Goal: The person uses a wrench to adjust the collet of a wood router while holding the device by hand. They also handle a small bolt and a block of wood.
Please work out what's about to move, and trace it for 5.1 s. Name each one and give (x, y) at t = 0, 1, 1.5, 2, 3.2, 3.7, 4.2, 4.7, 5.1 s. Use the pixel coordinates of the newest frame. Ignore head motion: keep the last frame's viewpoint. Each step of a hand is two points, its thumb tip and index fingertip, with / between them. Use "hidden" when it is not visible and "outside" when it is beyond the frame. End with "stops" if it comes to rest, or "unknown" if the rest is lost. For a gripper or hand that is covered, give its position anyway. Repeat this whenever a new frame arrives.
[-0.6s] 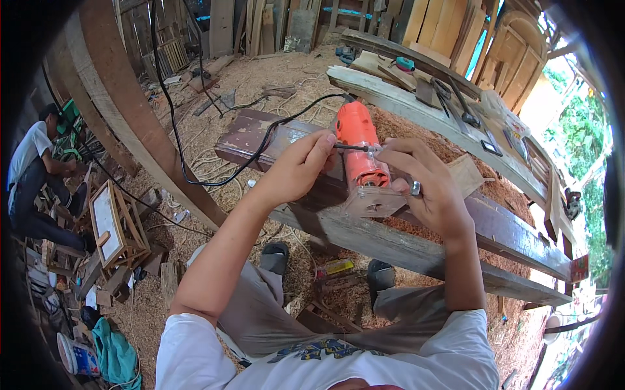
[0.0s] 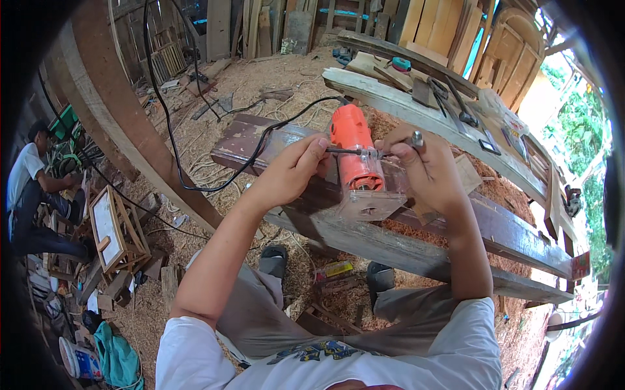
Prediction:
silver wrench: (402, 145) (426, 130) (409, 177) (402, 182) (421, 120) (414, 160) (406, 175) (406, 168) (407, 151)
right hand: (393, 143)/(388, 142) (426, 119)/(413, 121) (397, 181)/(393, 168) (402, 188)/(384, 165) (424, 104)/(408, 114) (399, 160)/(395, 151) (397, 174)/(391, 166) (402, 179)/(387, 158) (393, 150)/(386, 147)

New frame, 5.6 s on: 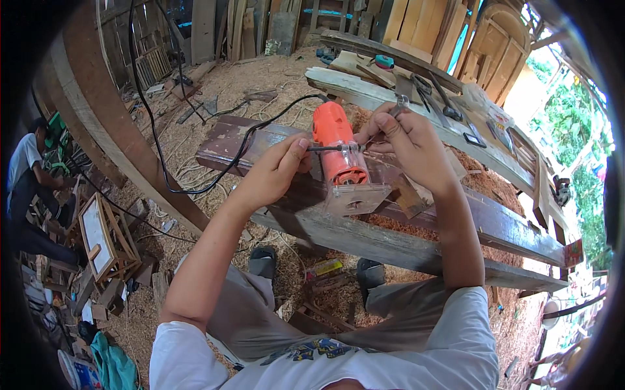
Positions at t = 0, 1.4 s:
silver wrench: (384, 125) (376, 145)
left hand: (305, 137)/(307, 157) (304, 137)/(321, 136)
right hand: (378, 113)/(369, 134) (363, 144)/(361, 139)

